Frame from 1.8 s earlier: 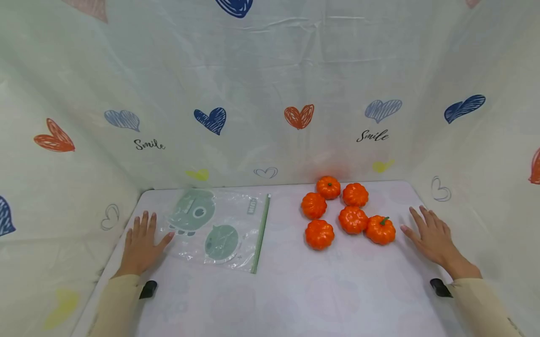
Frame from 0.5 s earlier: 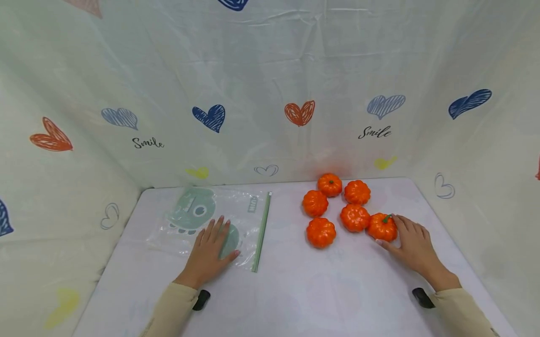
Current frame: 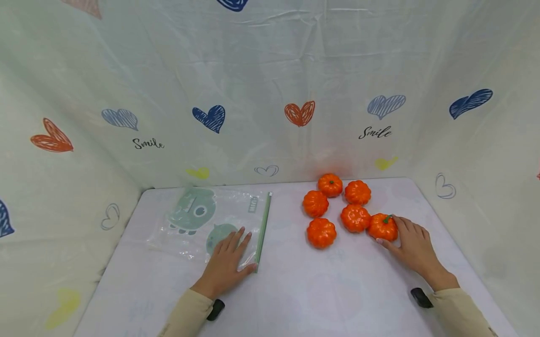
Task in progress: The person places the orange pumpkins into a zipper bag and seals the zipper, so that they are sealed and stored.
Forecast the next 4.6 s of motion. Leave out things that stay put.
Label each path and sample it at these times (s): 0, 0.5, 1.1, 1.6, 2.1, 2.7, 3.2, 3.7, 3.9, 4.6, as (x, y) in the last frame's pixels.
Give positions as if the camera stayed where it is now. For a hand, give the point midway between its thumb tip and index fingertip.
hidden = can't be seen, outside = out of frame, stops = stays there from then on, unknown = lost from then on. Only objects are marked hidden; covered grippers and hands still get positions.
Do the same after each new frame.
small orange pumpkin with green stem: (383, 228) (383, 228) (383, 228) (383, 228) (383, 228) (383, 229) (389, 225) (392, 226) (392, 227) (357, 223)
left hand: (250, 251) (264, 263) (257, 256) (248, 253) (247, 251) (246, 246) stops
right hand: (387, 232) (387, 233) (387, 232) (387, 233) (388, 233) (388, 233) (394, 230) (397, 232) (397, 232) (361, 228)

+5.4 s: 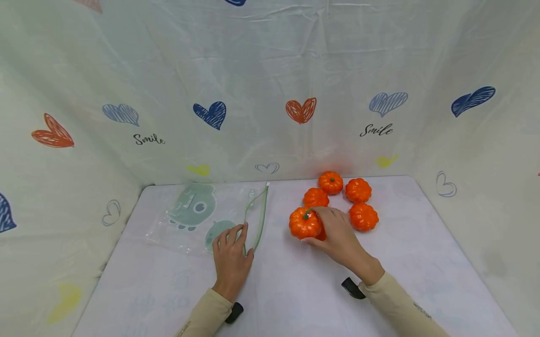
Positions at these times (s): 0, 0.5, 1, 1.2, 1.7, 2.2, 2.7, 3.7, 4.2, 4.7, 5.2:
small orange pumpkin with green stem: (305, 224) (276, 230) (261, 232) (258, 233) (255, 233) (251, 232) (240, 233) stops
right hand: (306, 227) (276, 234) (258, 235) (255, 235) (254, 235) (253, 234) (251, 232) (341, 219) (364, 222) stops

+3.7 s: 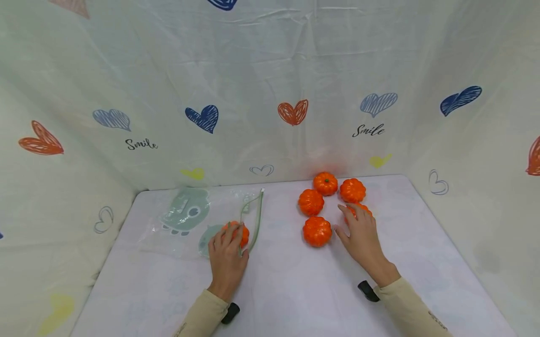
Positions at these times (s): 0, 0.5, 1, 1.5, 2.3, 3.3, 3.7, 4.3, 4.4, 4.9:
small orange pumpkin: (360, 215) (360, 215) (358, 216) (359, 217) (332, 220) (274, 233) (263, 234) (251, 233) (250, 232) (243, 233)
right hand: (336, 219) (359, 222) (360, 220) (363, 221) (335, 223) (274, 238) (262, 238) (249, 236) (247, 235) (243, 235)

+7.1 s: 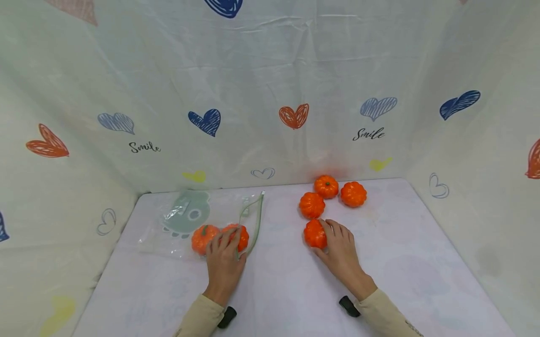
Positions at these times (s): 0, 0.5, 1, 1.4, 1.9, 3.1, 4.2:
small orange pumpkin: (317, 234) (317, 233) (317, 234) (308, 234) (283, 235) (250, 235) (238, 236)
right hand: (315, 238) (316, 238) (317, 238) (309, 239) (284, 239) (247, 237) (244, 239)

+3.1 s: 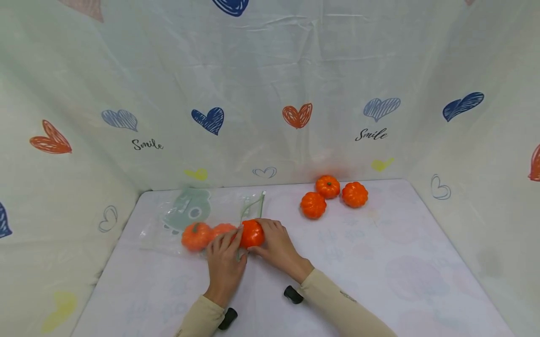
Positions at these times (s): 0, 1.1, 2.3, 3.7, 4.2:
small orange pumpkin: (251, 234) (240, 235) (229, 235) stops
right hand: (248, 236) (246, 238) (307, 225) (314, 209) (313, 212)

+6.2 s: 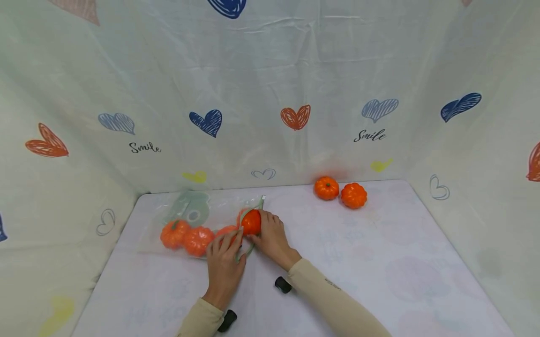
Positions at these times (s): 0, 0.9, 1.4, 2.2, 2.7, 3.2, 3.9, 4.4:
small orange pumpkin: (250, 222) (243, 218) (235, 217) stops
small orange pumpkin: (354, 196) (354, 196) (354, 196) (354, 196) (354, 196) (353, 195) (352, 200) (321, 216)
right hand: (250, 225) (250, 226) (252, 229) (331, 208) (357, 200) (357, 199) (355, 203) (323, 220)

